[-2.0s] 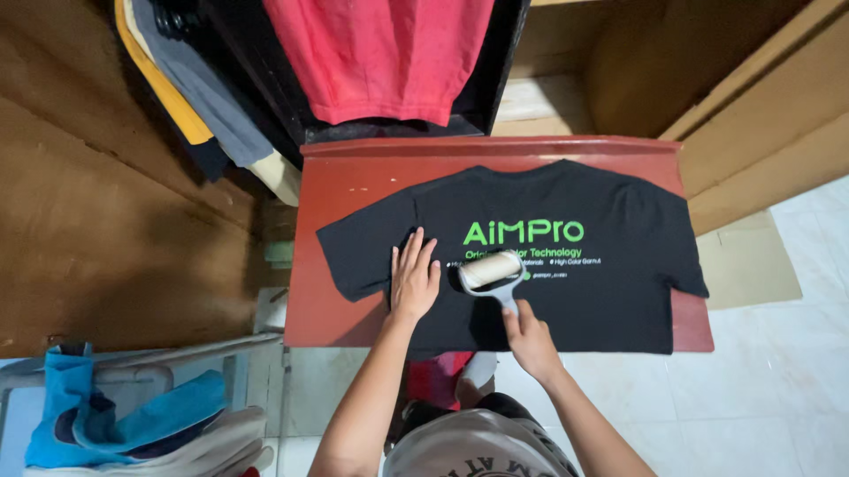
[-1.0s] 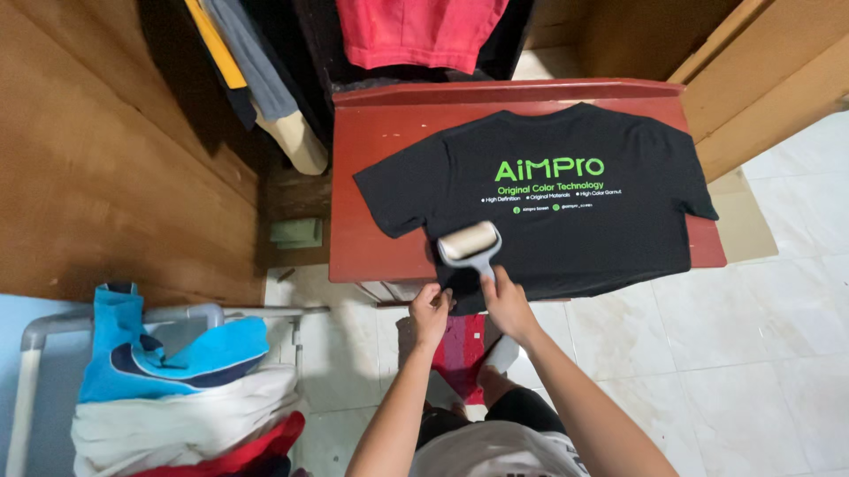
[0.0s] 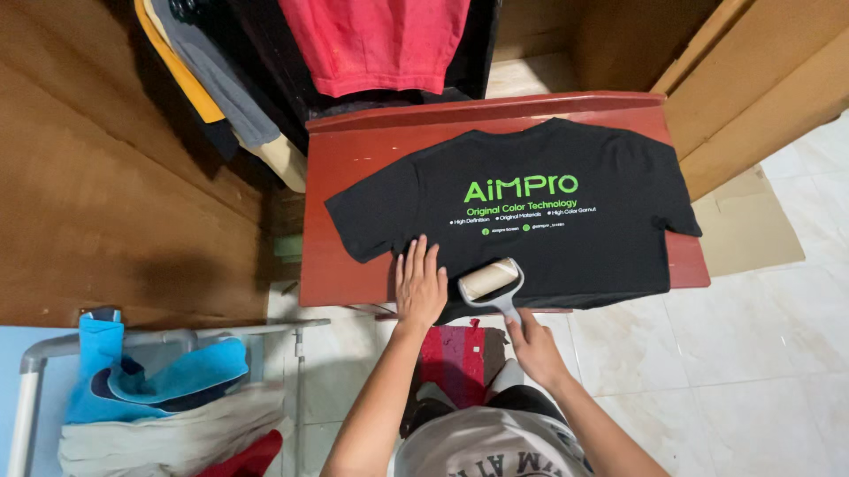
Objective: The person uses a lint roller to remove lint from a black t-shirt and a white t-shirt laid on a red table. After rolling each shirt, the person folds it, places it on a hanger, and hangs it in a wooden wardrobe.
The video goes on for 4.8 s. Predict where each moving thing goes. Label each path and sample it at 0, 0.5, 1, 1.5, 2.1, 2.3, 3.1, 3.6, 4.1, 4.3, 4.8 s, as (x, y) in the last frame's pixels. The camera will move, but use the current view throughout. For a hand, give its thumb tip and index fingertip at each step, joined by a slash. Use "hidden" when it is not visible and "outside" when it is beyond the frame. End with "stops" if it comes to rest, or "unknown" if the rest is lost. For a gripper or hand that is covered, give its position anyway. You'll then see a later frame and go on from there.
lint roller with gray handle: (494, 286) (470, 219) (498, 232) (458, 155) (468, 173) (452, 149) (525, 238) (563, 278) (519, 204) (496, 165) (529, 195)
left hand: (442, 269)/(434, 245) (448, 263)/(432, 232) (449, 247)/(436, 221) (429, 190)/(417, 163) (426, 186)/(416, 158) (426, 187)/(415, 160) (502, 267)/(480, 241) (501, 278)/(485, 250) (481, 229)/(468, 202) (468, 193)/(457, 169) (465, 177)/(455, 149)
right hand: (510, 317)/(512, 311) (487, 240)/(491, 238) (514, 258)/(515, 258) (470, 178)/(473, 180) (483, 195)/(486, 196) (465, 166)/(471, 170) (547, 262)/(547, 259) (585, 309)/(583, 299) (534, 228)/(537, 231) (510, 185)/(515, 190) (550, 219)/(552, 224)

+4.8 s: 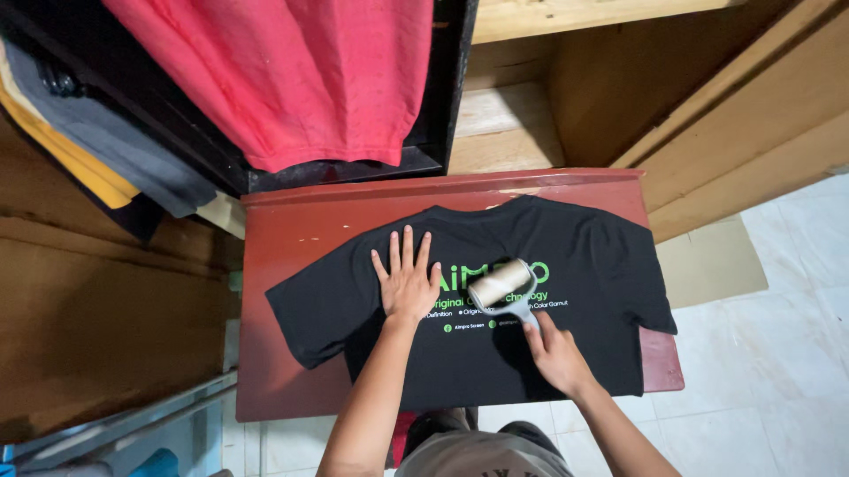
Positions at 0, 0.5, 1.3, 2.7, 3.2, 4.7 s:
lint roller with gray handle: (507, 289) (502, 239) (570, 245) (683, 390) (657, 274) (365, 215)
left hand: (437, 265)/(426, 233) (435, 265)/(424, 233) (534, 282)/(523, 251) (587, 381)/(580, 346) (611, 308)/(603, 275) (362, 278)/(366, 271)
right hand: (529, 323)/(531, 322) (521, 265)/(522, 262) (581, 275)/(580, 270) (692, 430)/(682, 415) (667, 304)/(664, 295) (402, 236)/(397, 219)

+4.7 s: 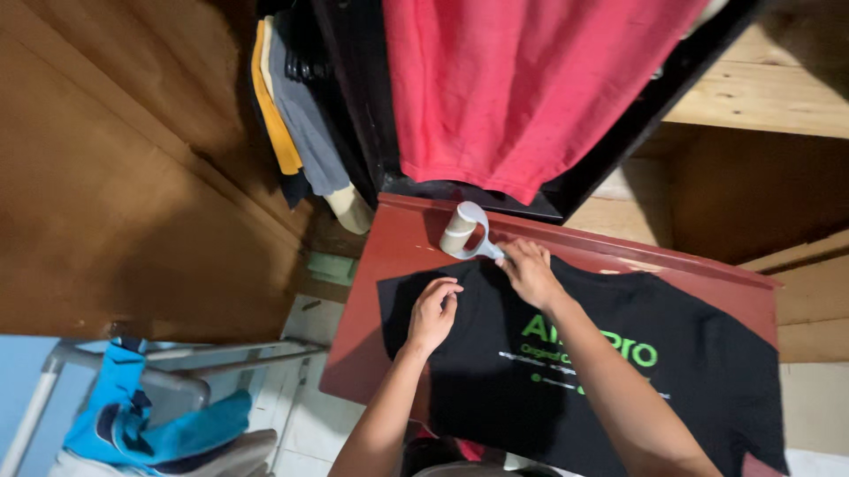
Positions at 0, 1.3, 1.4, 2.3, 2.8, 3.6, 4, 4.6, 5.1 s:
lint roller with gray handle: (470, 235) (469, 216) stops
black t-shirt with green logo: (584, 368) (637, 379) (642, 391) outside outside (528, 401) (506, 341) (494, 333) (489, 335)
left hand: (453, 293)/(458, 287) (533, 390)/(524, 380) (552, 421)/(553, 411) (454, 469)/(472, 445) outside (405, 296)/(402, 290) (419, 238)/(408, 231) (476, 294)/(480, 265) (568, 331)/(578, 302)
right hand: (499, 264)/(497, 247) (542, 317)/(542, 308) (559, 348)/(559, 324) outside outside (677, 339)/(665, 338) (625, 276)/(629, 270) (562, 308)/(576, 282) (653, 345)/(673, 336)

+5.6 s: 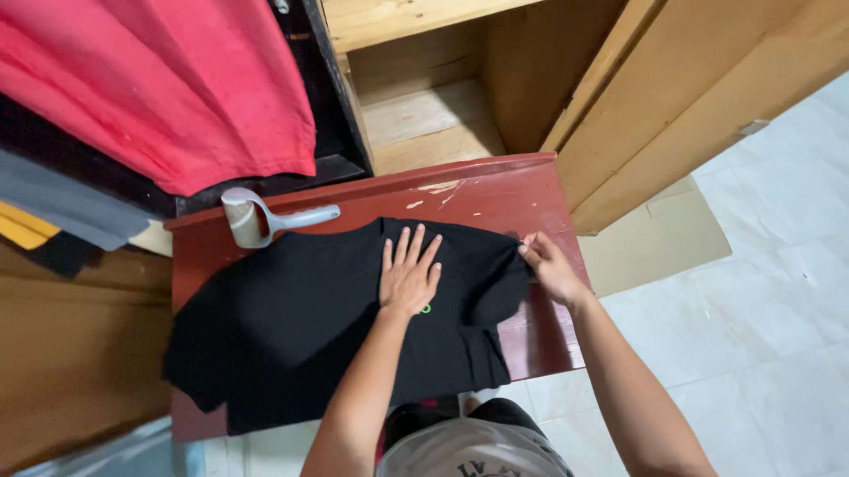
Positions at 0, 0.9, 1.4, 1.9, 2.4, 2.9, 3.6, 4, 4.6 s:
black t-shirt with green logo: (352, 322) (371, 321) (382, 318) (359, 316) (363, 324) (356, 307) (331, 311) (339, 316) (339, 316)
left hand: (437, 266)/(437, 236) (459, 275)/(453, 247) (456, 354)/(453, 323) (376, 381)/(371, 351) (235, 372)/(222, 351) (181, 336)/(167, 344) (175, 323)/(163, 311) (91, 288)/(88, 277) outside
right hand: (521, 249)/(521, 249) (518, 302)/(516, 271) (517, 357)/(533, 349) (483, 343)/(487, 327) (295, 352)/(287, 322) (232, 294)/(223, 267) (206, 307)/(194, 286) (98, 272)/(81, 250) outside

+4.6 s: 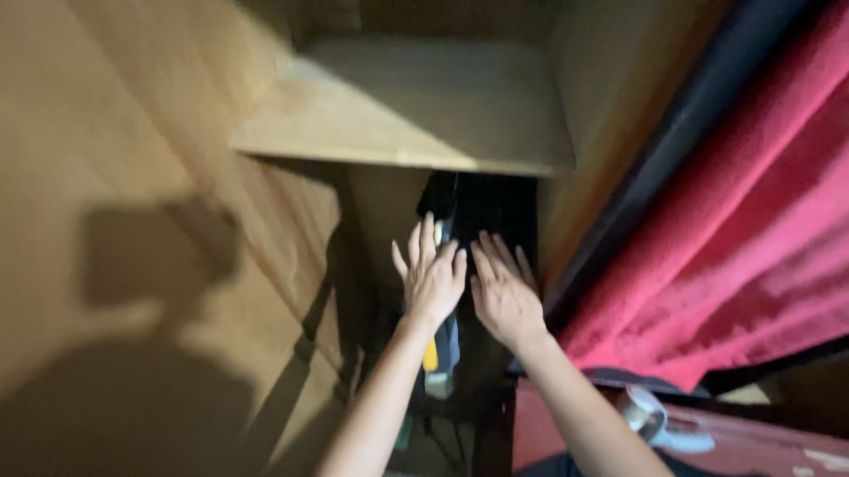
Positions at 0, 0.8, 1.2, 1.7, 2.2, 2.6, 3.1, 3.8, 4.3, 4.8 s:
black t-shirt with green logo: (643, 468) (643, 468) (643, 468) (643, 468) (643, 468) (643, 468) outside outside outside outside
black plastic hanger: hidden (448, 216) (461, 274) (566, 430) outside outside outside outside outside outside
left hand: (463, 255)/(455, 244) (449, 252)/(446, 247) (482, 362)/(476, 348) (502, 423)/(496, 396) outside outside outside/(605, 459) (612, 469)/(603, 460) outside/(641, 464) outside
right hand: (475, 281)/(476, 242) (462, 274)/(462, 236) (467, 311)/(466, 284) outside/(598, 449) outside outside outside outside outside/(694, 476) outside

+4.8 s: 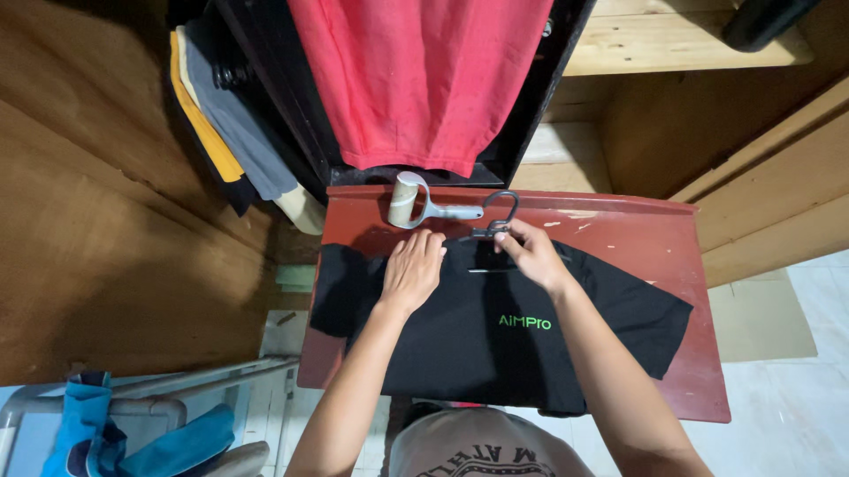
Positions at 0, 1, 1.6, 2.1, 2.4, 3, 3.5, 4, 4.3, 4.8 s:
black t-shirt with green logo: (484, 322) (512, 360) (499, 391) (423, 407) (384, 405) (386, 412) (378, 429) (402, 417) (429, 451) outside
black plastic hanger: (491, 238) (486, 274) (439, 336) (362, 352) (329, 345) (374, 355) (359, 385) (343, 387) (423, 408) (507, 442)
left hand: (443, 251)/(440, 242) (462, 277)/(453, 268) (425, 343)/(408, 334) (347, 349)/(330, 344) (308, 359)/(291, 352) (266, 382)/(248, 367) (288, 415)/(267, 397) (296, 405)/(278, 411) (369, 427)/(347, 429) (358, 473)/(345, 459)
right hand: (499, 236)/(492, 234) (491, 353)/(488, 322) (581, 337)/(583, 325) (515, 360)/(518, 346) (466, 331)/(464, 317) (444, 343)/(448, 345) (426, 391)/(432, 379) (519, 391)/(526, 357) (521, 443)/(519, 401) (563, 451)/(571, 442)

